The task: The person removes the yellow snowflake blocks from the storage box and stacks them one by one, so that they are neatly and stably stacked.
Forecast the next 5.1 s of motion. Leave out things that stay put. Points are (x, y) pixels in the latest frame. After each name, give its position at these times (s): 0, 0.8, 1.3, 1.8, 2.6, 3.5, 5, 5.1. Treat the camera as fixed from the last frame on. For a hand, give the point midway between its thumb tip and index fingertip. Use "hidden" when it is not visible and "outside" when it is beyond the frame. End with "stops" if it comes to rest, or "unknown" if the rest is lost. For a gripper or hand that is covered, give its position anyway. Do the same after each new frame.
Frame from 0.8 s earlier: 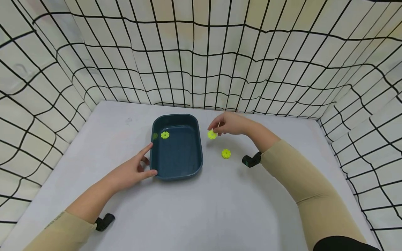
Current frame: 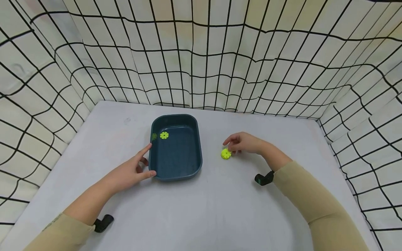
right hand: (218, 147) (219, 148) (219, 148) (218, 150) (218, 153) (216, 152) (168, 125) (164, 124)

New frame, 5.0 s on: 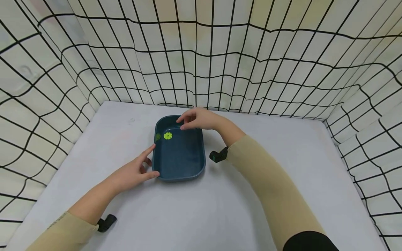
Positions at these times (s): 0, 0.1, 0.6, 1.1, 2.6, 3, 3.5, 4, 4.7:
yellow snowflake block: (168, 136) (168, 136) (168, 136) (167, 135) (171, 139) (167, 151) (167, 151) (168, 153) (170, 155)
right hand: (172, 125) (167, 125) (159, 129) (160, 135) (164, 139) (165, 138) (160, 151) (161, 153) (164, 155)

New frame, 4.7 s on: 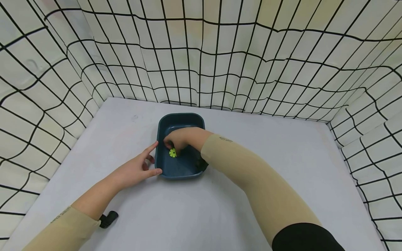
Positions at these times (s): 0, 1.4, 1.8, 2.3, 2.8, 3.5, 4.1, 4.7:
yellow snowflake block: (173, 153) (176, 149) (180, 142) (184, 130) (206, 131) (234, 151) stops
right hand: (166, 153) (168, 148) (171, 141) (176, 129) (198, 130) (227, 147) stops

